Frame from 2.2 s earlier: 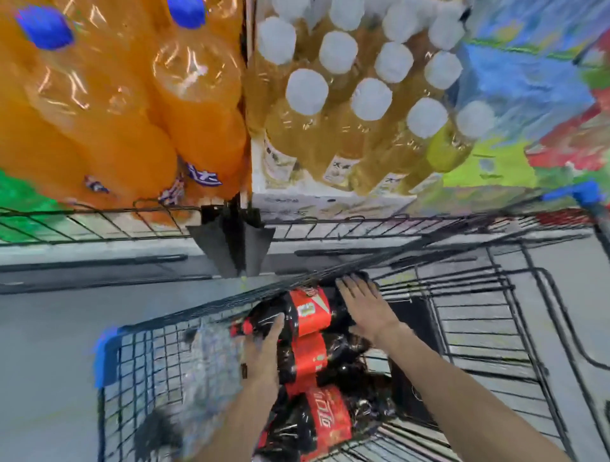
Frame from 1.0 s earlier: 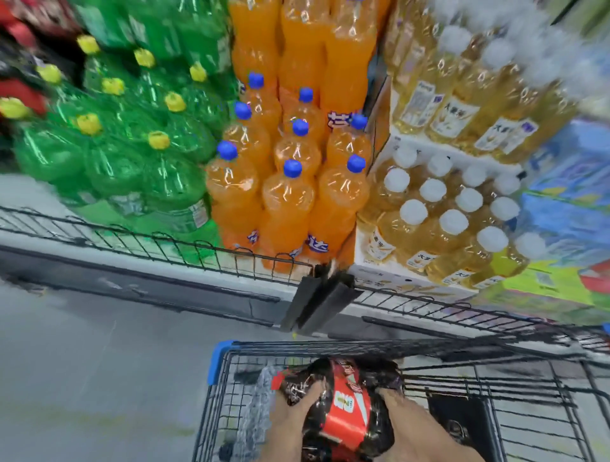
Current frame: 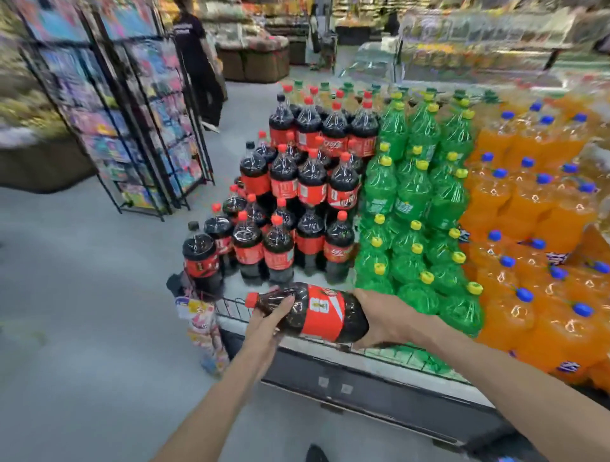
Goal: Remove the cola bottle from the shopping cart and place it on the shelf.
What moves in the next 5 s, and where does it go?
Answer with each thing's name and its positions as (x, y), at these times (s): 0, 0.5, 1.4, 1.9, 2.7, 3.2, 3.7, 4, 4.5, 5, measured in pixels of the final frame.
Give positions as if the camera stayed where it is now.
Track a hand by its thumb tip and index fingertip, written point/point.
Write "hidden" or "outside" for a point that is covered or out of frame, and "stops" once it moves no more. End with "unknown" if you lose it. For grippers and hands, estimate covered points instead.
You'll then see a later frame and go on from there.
red-capped cola bottle: (316, 312) (287, 219) (307, 243) (309, 255) stops
left hand: (297, 303)/(286, 292) (280, 201)/(276, 185) (310, 236)/(318, 220) (308, 248)/(317, 232) (309, 303)/(329, 280) outside/(483, 455) outside outside outside outside
right hand: (353, 350)/(345, 298) (300, 258)/(308, 228) (290, 263)/(315, 253) (293, 277)/(316, 262) (327, 337)/(349, 321) outside outside outside outside outside

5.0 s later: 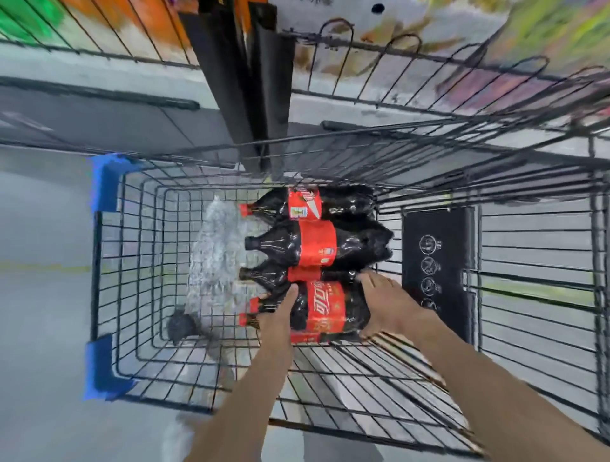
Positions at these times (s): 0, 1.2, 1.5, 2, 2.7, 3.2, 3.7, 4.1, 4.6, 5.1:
red-capped cola bottle with gold-patterned label: (319, 307) (309, 318) (232, 298) hidden hidden hidden hidden hidden outside outside
left hand: (306, 285)/(292, 302) (282, 286)/(267, 284) (184, 261)/(192, 260) unknown
right hand: (360, 337)/(359, 277) (344, 371)/(345, 309) (287, 357)/(298, 264) outside unknown

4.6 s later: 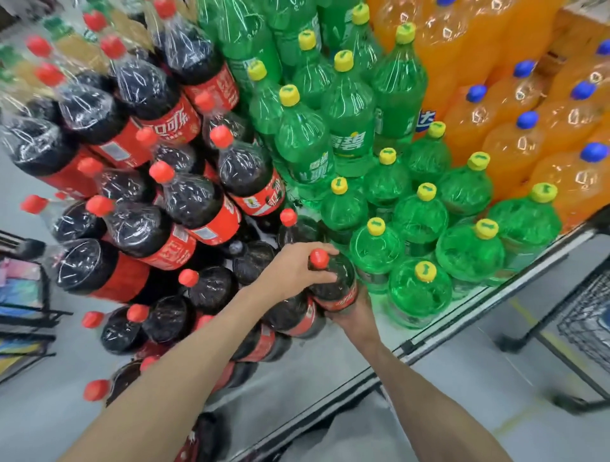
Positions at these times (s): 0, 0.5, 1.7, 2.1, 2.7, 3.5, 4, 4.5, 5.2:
red-capped cola bottle with gold-patterned label: (333, 283) (330, 271) stops
left hand: (335, 278)/(335, 252) (336, 287)/(327, 237) outside outside outside outside outside outside outside
right hand: (318, 313)/(348, 280) (344, 335)/(358, 304) outside outside outside outside outside outside outside/(405, 371)

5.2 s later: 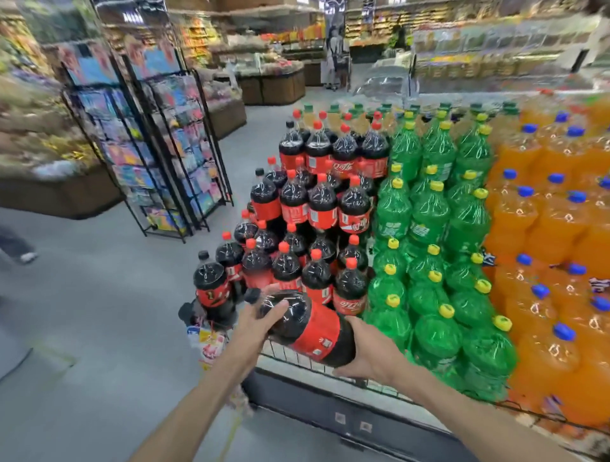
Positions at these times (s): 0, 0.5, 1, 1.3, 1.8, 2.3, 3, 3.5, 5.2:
black-capped cola bottle: (311, 328) (321, 282) (335, 298) (340, 307) (339, 323) stops
left hand: (292, 304)/(284, 290) (312, 258)/(320, 243) (335, 278)/(351, 267) (343, 289)/(357, 278) (344, 307)/(357, 296) (335, 309)/(352, 294) (411, 423)/(451, 413) outside unknown
right hand: (332, 374)/(340, 321) (308, 320)/(334, 292) (309, 320)/(345, 309) (315, 333)/(341, 323) (317, 340)/(346, 336) (319, 344)/(347, 334) outside outside unknown

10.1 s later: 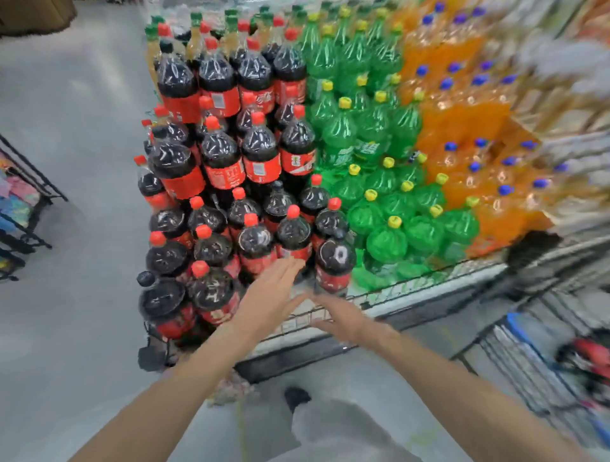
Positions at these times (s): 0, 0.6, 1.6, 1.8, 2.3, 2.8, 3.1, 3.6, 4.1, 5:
black-capped cola bottle: (598, 356) (598, 356) (598, 356) (598, 356) (594, 358) (584, 360) (601, 357) outside outside (287, 277)
left hand: (304, 299)/(299, 265) (589, 405)/(580, 349) outside outside (598, 348)/(581, 376) (576, 346)/(561, 378) (595, 343)/(575, 372) outside/(603, 358) outside (319, 260)/(263, 227)
right hand: (314, 323)/(313, 296) outside outside outside outside/(597, 329) outside/(587, 339) outside/(603, 335) outside outside (314, 328)/(297, 271)

